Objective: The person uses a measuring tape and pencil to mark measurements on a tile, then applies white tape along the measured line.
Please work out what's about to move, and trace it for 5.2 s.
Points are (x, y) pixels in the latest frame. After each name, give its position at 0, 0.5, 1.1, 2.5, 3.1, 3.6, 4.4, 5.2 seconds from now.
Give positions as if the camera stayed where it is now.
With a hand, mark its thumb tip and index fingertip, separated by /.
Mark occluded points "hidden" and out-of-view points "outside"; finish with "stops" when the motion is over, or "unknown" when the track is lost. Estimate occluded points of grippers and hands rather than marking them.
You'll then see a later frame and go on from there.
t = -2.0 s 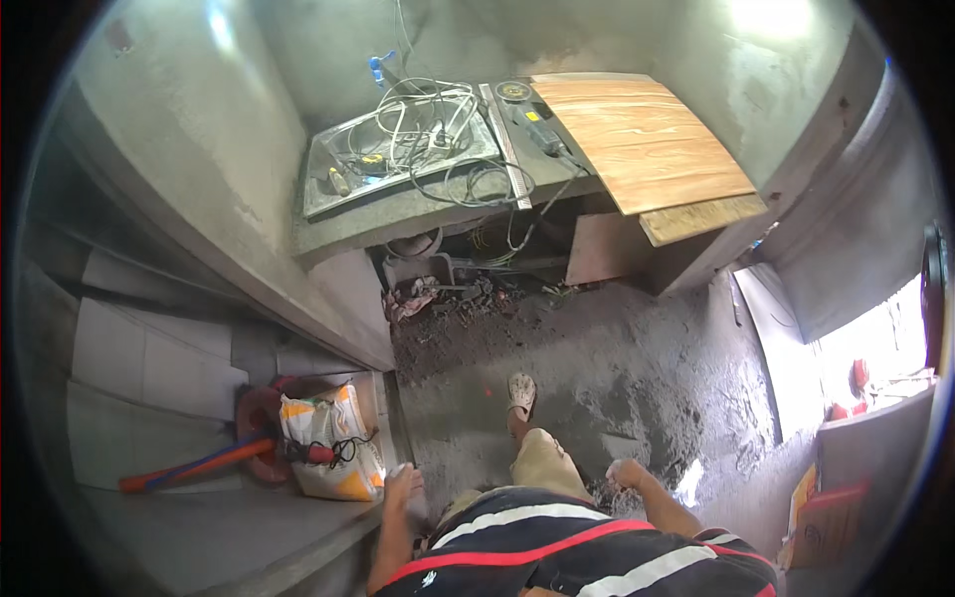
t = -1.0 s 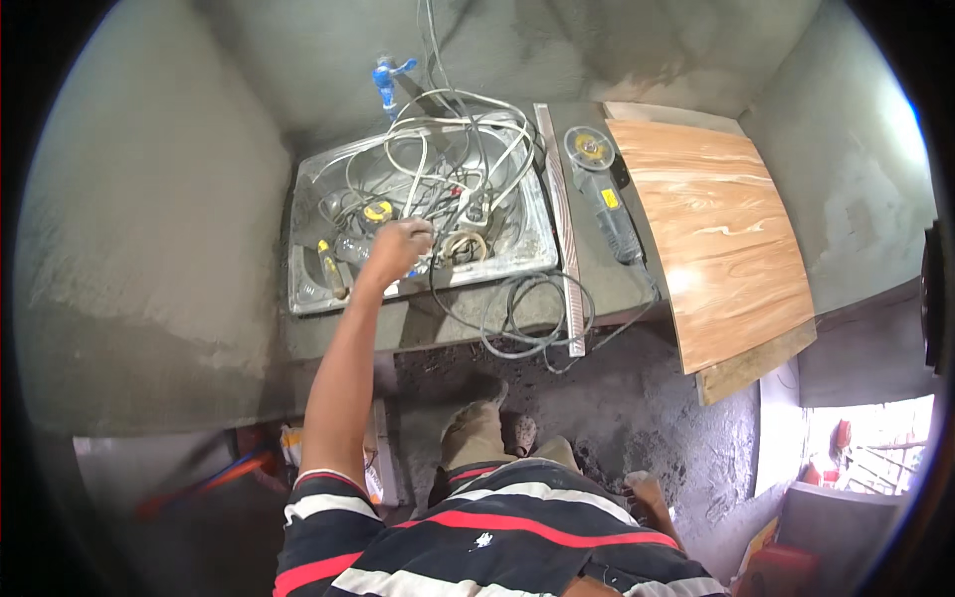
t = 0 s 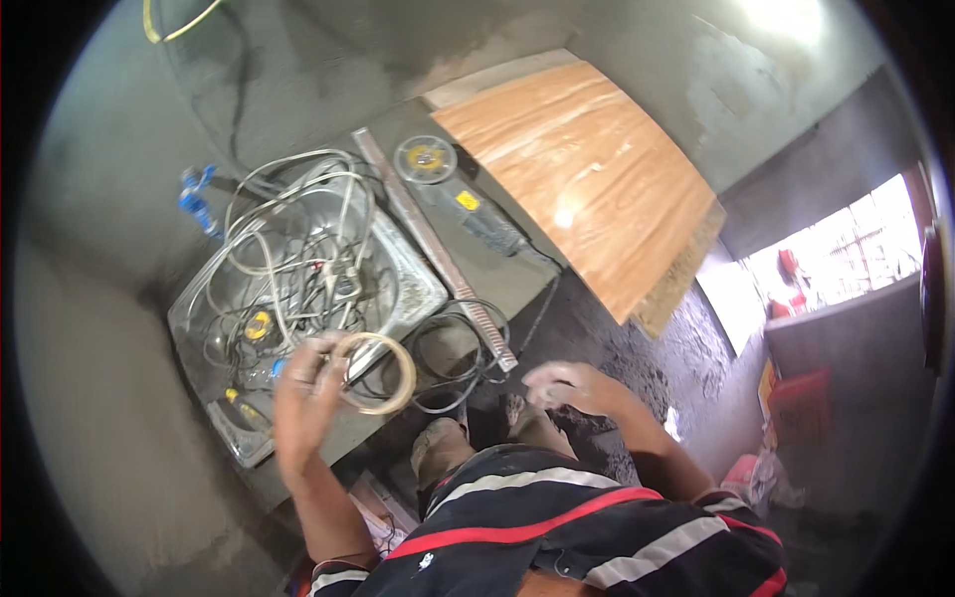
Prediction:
roll of white masking tape: (373, 373) (552, 338) (592, 232) (604, 232) stops
yellow pencil: hidden hidden hidden hidden hidden hidden (415, 225) (572, 228)
left hand: (340, 363)/(346, 345) (539, 351)/(531, 321) (445, 263)/(431, 247) (444, 289)/(436, 272) (398, 350)/(380, 338) (404, 347)/(384, 329) (419, 343)/(391, 320) (267, 331)/(252, 324)
right hand: (543, 390)/(528, 381) (583, 332)/(571, 315) (617, 221)/(614, 213) (547, 248)/(537, 245) (422, 265)/(407, 253) (421, 260)/(403, 245) (422, 237)/(421, 227) (630, 239)/(621, 234)

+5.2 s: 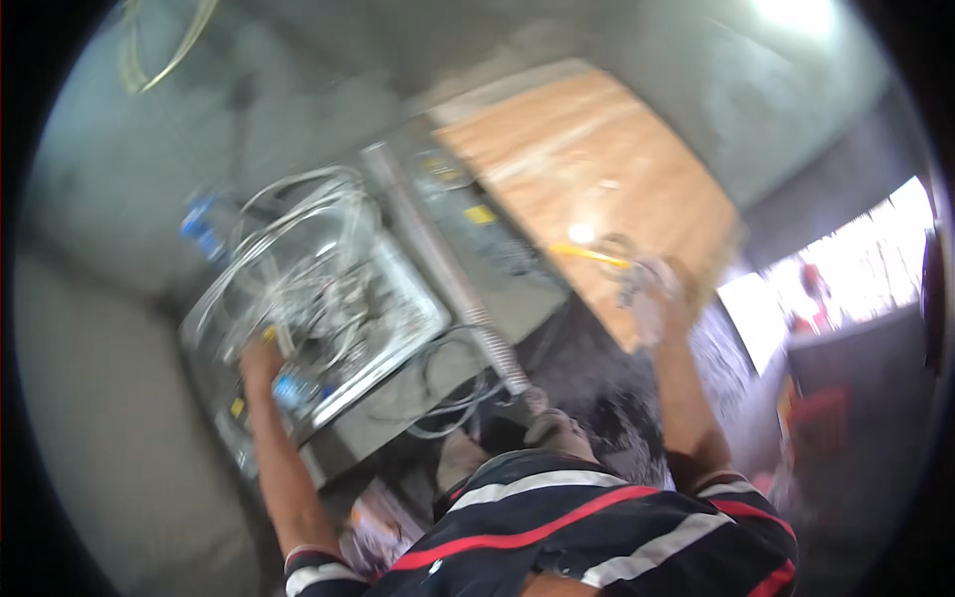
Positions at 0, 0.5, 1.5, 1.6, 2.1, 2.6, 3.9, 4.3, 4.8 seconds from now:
yellow pencil: (592, 255) (761, 337) (716, 359) (736, 313) (734, 261) hidden (671, 294) stops
yellow and black tape measure: (270, 336) (238, 335) (639, 359) (617, 363) (602, 365) (585, 369) (610, 369) stops
left hand: (285, 335)/(271, 327) (253, 335)/(232, 327) (661, 375)/(638, 335) (638, 382)/(612, 343) (660, 355)/(634, 337) (650, 358)/(628, 340) (636, 370)/(614, 358) stops
right hand: (651, 271)/(643, 264) (785, 287)/(771, 285) (704, 312)/(698, 312) (732, 264)/(727, 268) (733, 210)/(734, 214) (743, 211)/(745, 215) (655, 310)/(653, 308) stops

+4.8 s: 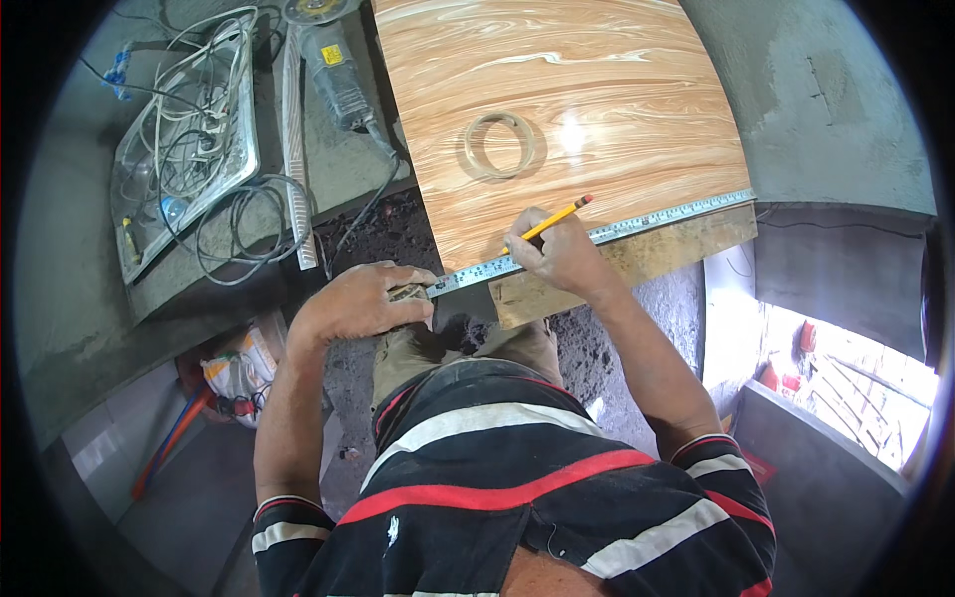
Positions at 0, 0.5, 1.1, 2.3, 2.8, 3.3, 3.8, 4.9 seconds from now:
yellow pencil: (552, 219) (556, 220) (799, 173) outside outside outside outside outside
yellow and black tape measure: (406, 293) (411, 300) (363, 25) outside hidden hidden hidden outside
left hand: (429, 311)/(428, 281) (431, 317)/(429, 287) (361, 63)/(352, 47) outside outside outside outside outside
right hand: (510, 240)/(517, 238) (526, 233)/(530, 236) (790, 158)/(776, 164) outside outside outside outside outside

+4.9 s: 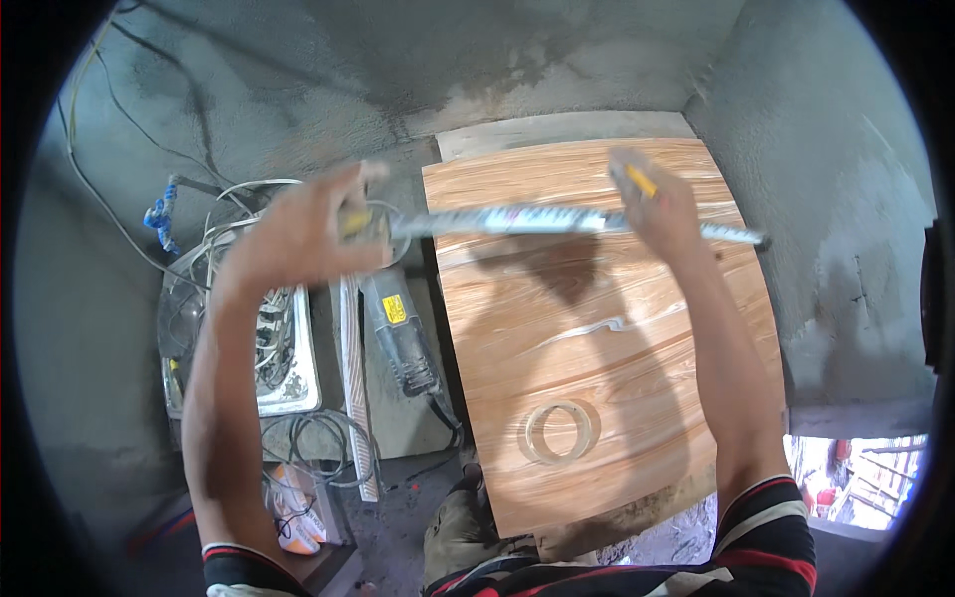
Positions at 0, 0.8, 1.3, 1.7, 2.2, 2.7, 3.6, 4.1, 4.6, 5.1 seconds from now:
roll of white masking tape: (560, 433) (560, 433) (560, 433) (560, 433) (560, 433) (560, 433) (573, 451) (610, 467) (591, 467) (611, 456)
yellow pencil: (640, 179) (506, 130) (500, 129) (499, 125) (407, 297) (277, 366) hidden hidden hidden hidden
yellow and black tape measure: (358, 222) (241, 514) (239, 491) (233, 492) (202, 429) (221, 429) (218, 475) stops
left hand: (380, 258)/(372, 177) (243, 523)/(233, 491) (239, 495)/(231, 472) (235, 496)/(224, 474) (209, 425)/(187, 419) (227, 424)/(198, 425) (530, 455)/(512, 409) (596, 503)/(585, 442) (574, 488)/(560, 434) (576, 460)/(566, 447)
right hand: (609, 177)/(610, 156) (473, 146)/(477, 160) (476, 141)/(478, 153) (478, 146)/(483, 162) (440, 331)/(443, 325) (290, 368)/(293, 362) (586, 419)/(591, 408) (605, 423)/(612, 403) (597, 425)/(588, 411) (605, 470)/(603, 459)

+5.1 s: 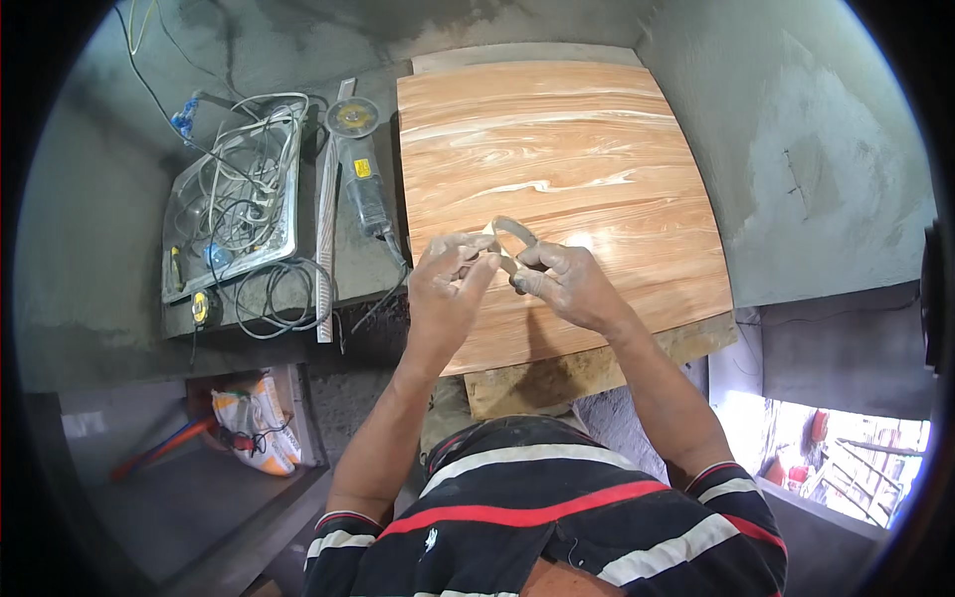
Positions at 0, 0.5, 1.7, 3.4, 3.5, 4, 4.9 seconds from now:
roll of white masking tape: (510, 248) (507, 259) (476, 316) (496, 307) (494, 308) (491, 300) (476, 286)
left hand: (483, 257)/(477, 250) (491, 263)/(484, 261) (462, 325)/(468, 313) (481, 320)/(491, 315) (479, 322)/(489, 316) (487, 321)/(498, 292) (482, 307)/(484, 281)
right hand: (514, 279)/(517, 275) (523, 283)/(522, 284) (504, 312)/(494, 298) (524, 293)/(512, 278) (521, 294)/(508, 279) (524, 266)/(520, 247) (505, 291)/(501, 275)

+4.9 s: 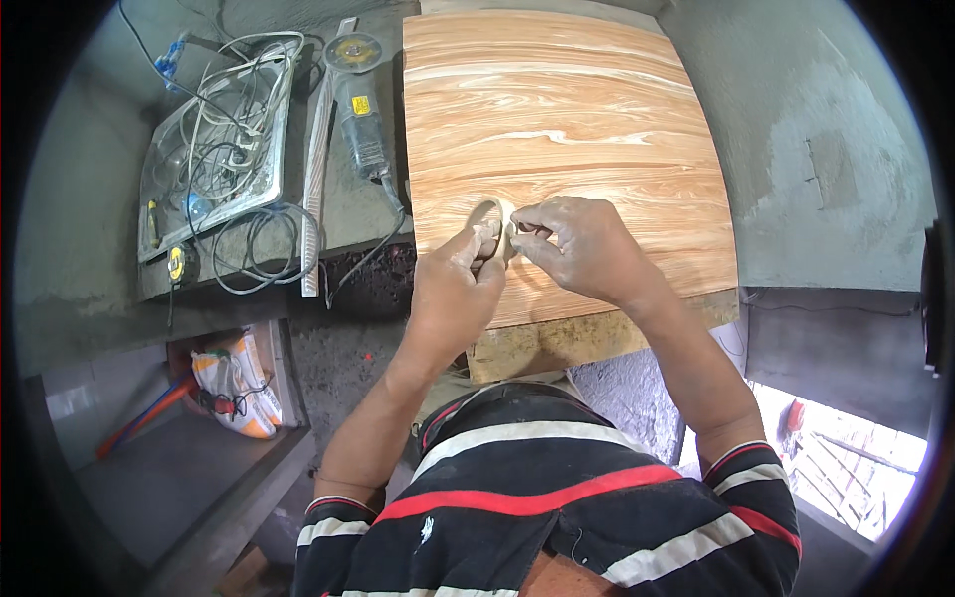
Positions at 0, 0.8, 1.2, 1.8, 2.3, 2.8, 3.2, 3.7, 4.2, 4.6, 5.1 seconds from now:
roll of white masking tape: (495, 233) (490, 243) (488, 247) (479, 211) (482, 138) (501, 133) (465, 85) (460, 31) (455, 53) (458, 54) (463, 57)
left hand: (495, 259)/(498, 230) (489, 261)/(493, 234) (488, 262)/(495, 239) (432, 218)/(457, 196) (440, 102)/(452, 118) (469, 106)/(465, 118) (443, 37)/(439, 46) outside (428, 12)/(441, 4) (435, 11)/(443, 3) (438, 19)/(441, 19)
right hand: (524, 242)/(520, 224) (517, 232)/(518, 224) (510, 235)/(517, 231) (514, 206)/(505, 195) (473, 164)/(491, 155) (487, 153)/(505, 150) (455, 67)/(473, 91) (454, 9)/(462, 20) (456, 33)/(460, 38) (444, 36)/(452, 35) (450, 41)/(460, 39)

